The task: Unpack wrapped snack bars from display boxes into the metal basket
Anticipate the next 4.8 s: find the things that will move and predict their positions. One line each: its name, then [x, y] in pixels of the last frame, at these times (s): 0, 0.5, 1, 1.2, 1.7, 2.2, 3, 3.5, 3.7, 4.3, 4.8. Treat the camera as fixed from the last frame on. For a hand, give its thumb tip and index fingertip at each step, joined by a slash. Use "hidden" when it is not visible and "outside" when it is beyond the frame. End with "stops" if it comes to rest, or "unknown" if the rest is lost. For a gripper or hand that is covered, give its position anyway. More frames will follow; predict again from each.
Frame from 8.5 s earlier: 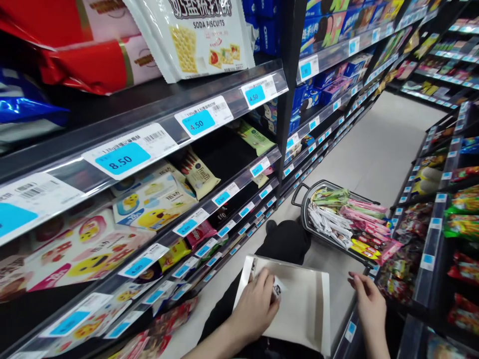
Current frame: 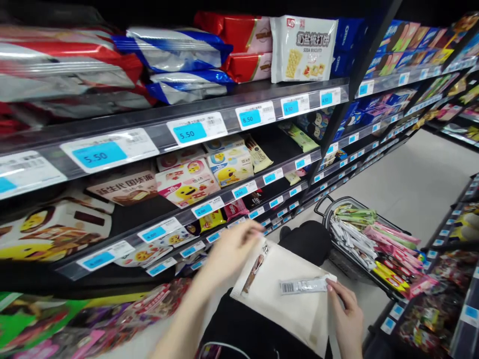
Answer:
white wrapped snack bar: [305, 285] [340, 322] [350, 325] [350, 319] [352, 330] [352, 320] [357, 322] [358, 326] [360, 330] [357, 330] [359, 333]
left hand: [263, 239]/[265, 239] [344, 323]/[348, 316] [345, 334]/[348, 322] [342, 328]/[351, 319] [350, 342]/[358, 320] [350, 338]/[353, 310] [346, 326]/[355, 318] [345, 326]/[353, 323] [344, 324]/[354, 326] [343, 324]/[345, 333] [339, 322]/[359, 338]

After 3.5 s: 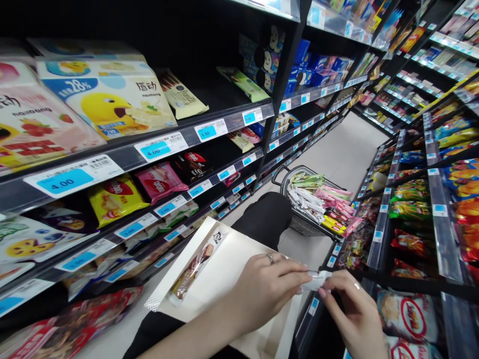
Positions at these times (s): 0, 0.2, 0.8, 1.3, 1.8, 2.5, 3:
white wrapped snack bar: [316, 280] [318, 284] [315, 284] [317, 287] [312, 288] [326, 285] [336, 288]
left hand: [304, 286]/[311, 279] [302, 284]/[312, 282] [301, 285]/[304, 294] [297, 284]/[317, 292] [295, 288]/[322, 301] [296, 299]/[294, 291] [301, 308]/[300, 299]
right hand: [323, 289]/[322, 287] [323, 291]/[320, 274] [326, 289]/[326, 270] [321, 292]/[313, 283] [321, 294]/[323, 305] [354, 286]/[358, 294] [368, 285]/[372, 292]

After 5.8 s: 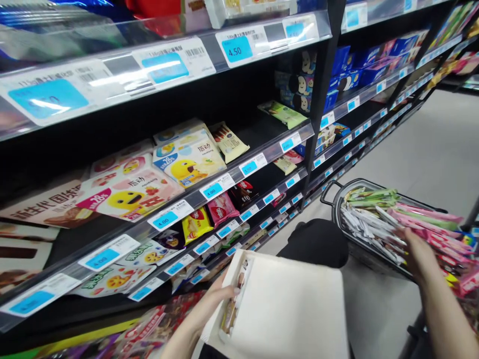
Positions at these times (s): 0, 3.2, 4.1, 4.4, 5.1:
pink and white snack packet: hidden hidden [285, 206] [292, 221] [307, 308]
left hand: [239, 291]/[246, 266] [282, 199]/[279, 196] [284, 208]/[282, 204] [292, 229]/[287, 217] [295, 316]/[305, 295]
right hand: [394, 223]/[381, 232] [278, 223]/[281, 220] [280, 218]/[283, 216] [310, 213]/[310, 208] [334, 324]/[332, 311]

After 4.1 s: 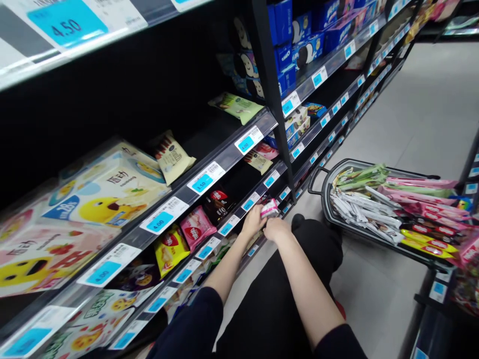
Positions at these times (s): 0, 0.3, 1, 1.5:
pink and white snack packet: [269, 208] [268, 233] [283, 358] [373, 356]
left hand: [268, 211]/[266, 207] [269, 244]/[262, 230] outside/[277, 343] [360, 354]/[363, 342]
right hand: [262, 226]/[266, 221] [286, 222]/[288, 213] outside/[314, 353] outside/[387, 334]

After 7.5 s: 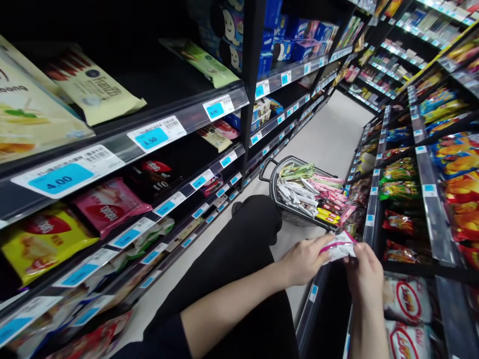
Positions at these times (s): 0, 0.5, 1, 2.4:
pink and white snack packet: [339, 246] [342, 249] [336, 256] [331, 261]
left hand: [331, 253]/[337, 237] [335, 260]/[334, 252] [328, 249]/[330, 249] [326, 242]/[329, 250]
right hand: [353, 244]/[353, 254] [355, 250]/[354, 265] [352, 254]/[354, 266] [348, 251]/[348, 258]

